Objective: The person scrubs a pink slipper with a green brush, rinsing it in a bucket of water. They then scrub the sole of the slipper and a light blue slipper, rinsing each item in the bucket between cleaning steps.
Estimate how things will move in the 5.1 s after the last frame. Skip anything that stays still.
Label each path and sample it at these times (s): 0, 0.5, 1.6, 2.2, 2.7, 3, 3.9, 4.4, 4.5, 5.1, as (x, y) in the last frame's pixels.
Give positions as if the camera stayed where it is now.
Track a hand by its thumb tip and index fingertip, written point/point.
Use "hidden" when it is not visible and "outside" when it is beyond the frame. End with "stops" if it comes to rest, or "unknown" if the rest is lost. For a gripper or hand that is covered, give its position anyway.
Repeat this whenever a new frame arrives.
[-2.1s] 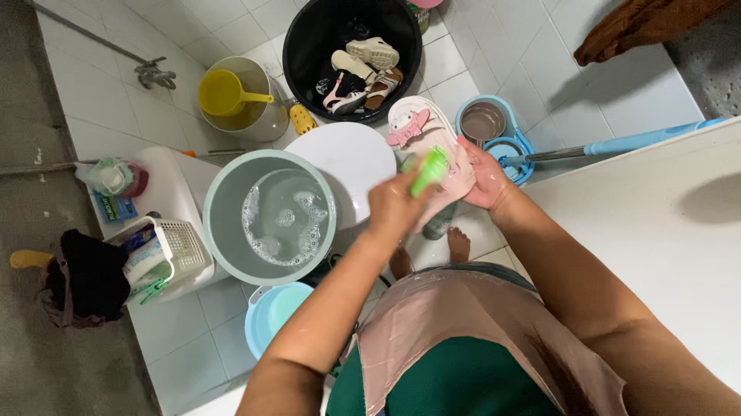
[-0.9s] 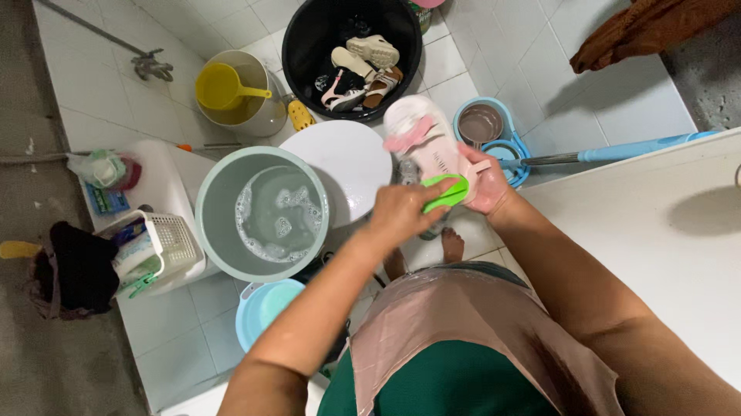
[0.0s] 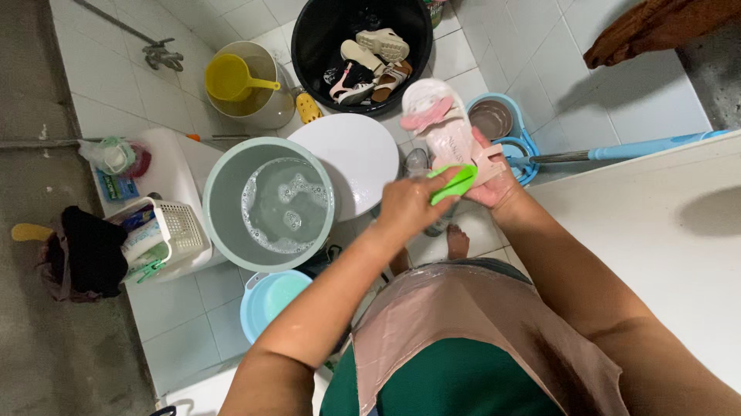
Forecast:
green scrub brush: (454, 183) (420, 153) (436, 174) (383, 133) (416, 148) (426, 151) (380, 141) (392, 147) (380, 142) (383, 147)
pink strapped slipper with cartoon character: (445, 134) (441, 148) (428, 144) (420, 169) (433, 177) (436, 180) (442, 157) (440, 166) stops
left hand: (451, 193)/(453, 164) (426, 175)/(426, 147) (443, 185)/(426, 157) (398, 141)/(377, 117) (421, 154)/(403, 129) (423, 159)/(408, 135) (386, 137)/(366, 117) (399, 155)/(376, 135) (393, 152)/(367, 135) (390, 144)/(369, 130)
right hand: (475, 130)/(441, 137) (468, 135)/(437, 138) (456, 141)/(427, 147) (432, 158)/(416, 168) (440, 156)/(422, 166) (442, 155)/(423, 170) (465, 135)/(425, 150) (465, 148)/(434, 154) stops

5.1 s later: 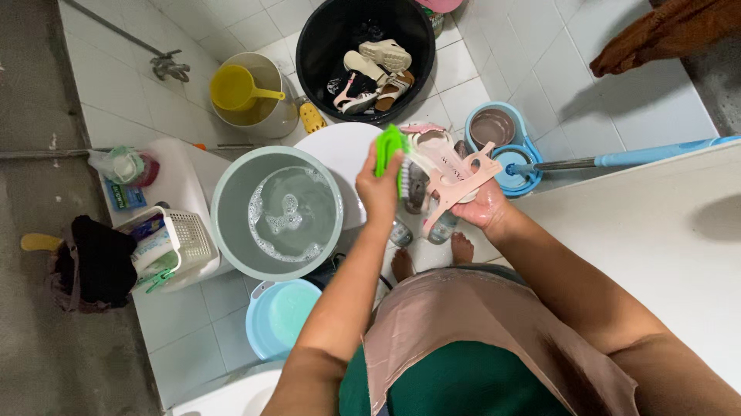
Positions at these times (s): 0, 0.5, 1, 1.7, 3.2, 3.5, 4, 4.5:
green scrub brush: (390, 153) (402, 161) (448, 185) (392, 156) (443, 181) (436, 178) (444, 181) (432, 171)
pink strapped slipper with cartoon character: (447, 171) (448, 164) (441, 152) (442, 150) (431, 160) (426, 162) (429, 163) (437, 170)
left hand: (398, 150)/(376, 136) (409, 171)/(391, 145) (455, 195)/(444, 167) (451, 195)/(421, 160) (446, 196)/(436, 160) (439, 196)/(430, 161) (446, 205)/(440, 172) (436, 190)/(429, 156)
right hand: (474, 151)/(441, 160) (470, 148)/(439, 156) (470, 144)/(441, 149) (459, 143)/(433, 148) (451, 155)/(426, 160) (452, 159)/(424, 165) stops

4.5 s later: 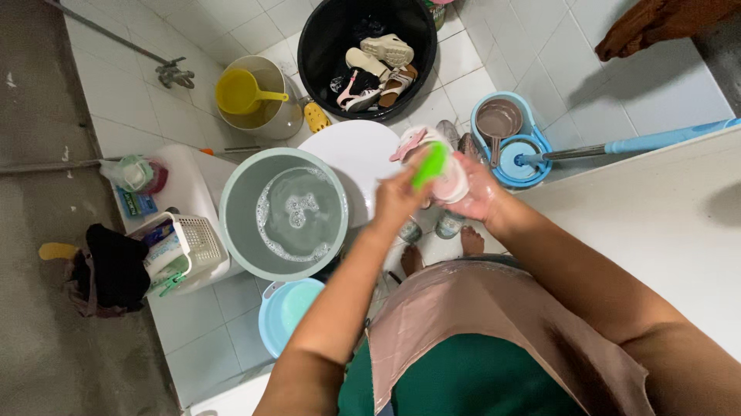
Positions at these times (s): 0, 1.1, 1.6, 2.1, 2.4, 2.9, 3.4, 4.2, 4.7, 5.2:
green scrub brush: (430, 165) (431, 158) (458, 164) (392, 188) (437, 210) (409, 170) (370, 175) (336, 160) stops
pink strapped slipper with cartoon character: (435, 164) (435, 162) (433, 138) (444, 156) (436, 176) (443, 177) (469, 190) (412, 193) (405, 199) (392, 195)
left hand: (434, 184)/(425, 150) (439, 171)/(427, 138) (462, 180)/(452, 142) (400, 186)/(383, 160) (453, 226)/(441, 197) (426, 178)/(422, 154) (384, 189)/(367, 184) (289, 238)/(296, 235) (351, 183)/(363, 179) (320, 204)/(339, 193)
right hand: (454, 150)/(427, 160) (461, 146)/(432, 163) (480, 125)/(435, 145) (462, 161)/(440, 161) (452, 177)/(437, 186) (452, 173)/(436, 176) (479, 201)/(483, 191) (422, 194)/(419, 181) (401, 192)/(390, 182) (392, 190)/(388, 180)

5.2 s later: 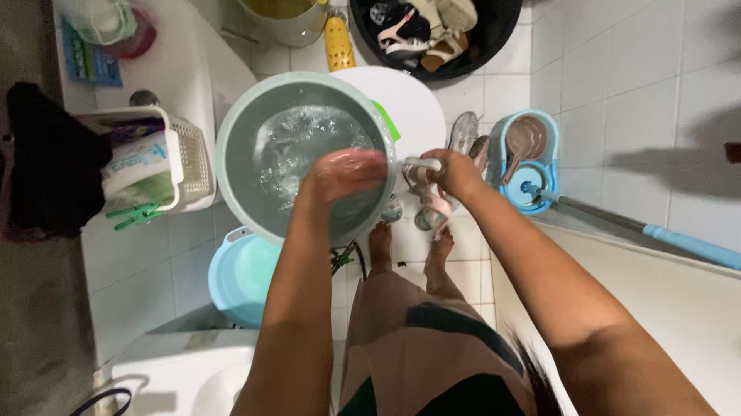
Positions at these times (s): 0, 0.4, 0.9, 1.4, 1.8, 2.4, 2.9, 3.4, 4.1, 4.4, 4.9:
pink strapped slipper with cartoon character: (425, 179) (432, 178) (444, 162) (480, 163) (506, 164) (505, 160) (478, 161) (480, 169) (496, 171) (507, 176) (479, 124)
left hand: (348, 164)/(372, 158) (322, 136)/(318, 126) (430, 171)/(452, 172) (431, 140)/(429, 115) (458, 150)/(469, 137) (273, 171)/(284, 169) (403, 142)/(410, 128) (360, 148)/(381, 150) (424, 167)/(421, 163) (423, 184)/(422, 181) (410, 194)/(410, 188)
right hand: (429, 175)/(426, 160) (429, 167)/(427, 157) (444, 162)/(437, 158) (508, 179)/(505, 161) (495, 175)/(509, 146) (493, 161)/(494, 145) (472, 159)/(471, 147) (483, 165)/(477, 148) (489, 185)/(491, 164) (492, 186)/(497, 176) (472, 134)/(482, 125)

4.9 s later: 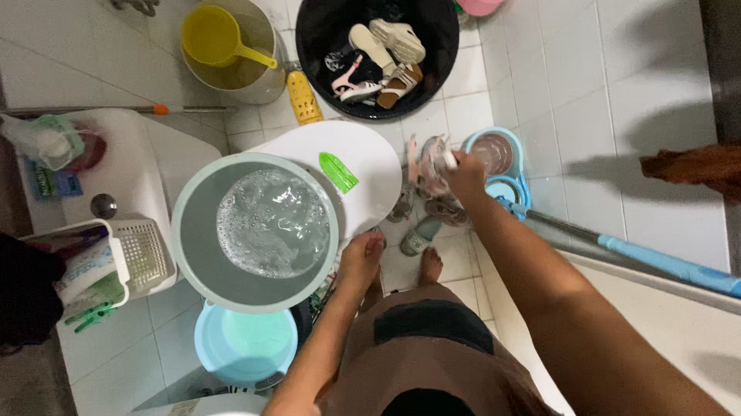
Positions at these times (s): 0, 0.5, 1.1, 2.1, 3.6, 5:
pink strapped slipper with cartoon character: (433, 168) (370, 91) stops
light blue slipper: (420, 236) (420, 236) (420, 236) (420, 236) (420, 236) (442, 276)
light blue slipper: (376, 242) (376, 242) (376, 242) (376, 242) (376, 242) (391, 273)
left hand: (380, 243)/(379, 236) (342, 255)/(346, 248) (240, 242)/(245, 240) (277, 242)/(282, 234) (406, 294)/(404, 289) (395, 278)/(386, 271)
right hand: (439, 168)/(448, 157) (382, 127)/(382, 123) (455, 296)/(455, 284) (383, 269)/(379, 259) (435, 279)/(431, 276) (445, 263)/(442, 269)

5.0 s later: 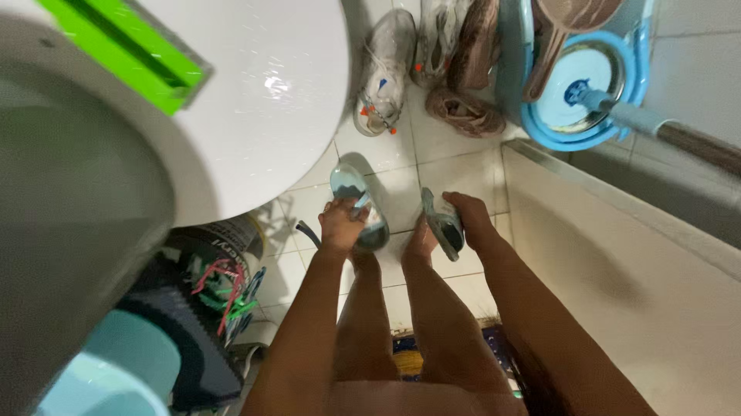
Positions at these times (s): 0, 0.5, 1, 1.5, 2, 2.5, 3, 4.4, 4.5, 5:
green scrub brush: (125, 49) (125, 49) (281, 91) (102, 349) (121, 310) hidden hidden hidden hidden hidden
light blue slipper: (442, 223) (411, 231) (382, 221) (372, 220) (383, 214) (454, 301) (584, 335) outside outside outside
light blue slipper: (358, 206) (357, 176) stops
left hand: (365, 212)/(353, 198) (310, 174)/(292, 146) (320, 127)/(326, 118) (149, 322)/(125, 342) (162, 293)/(148, 297) outside unknown
right hand: (449, 194)/(443, 201) (425, 209)/(419, 210) (414, 211)/(401, 200) (413, 195)/(392, 190) (421, 199)/(396, 155) (580, 261)/(459, 226) outside/(615, 243) unknown

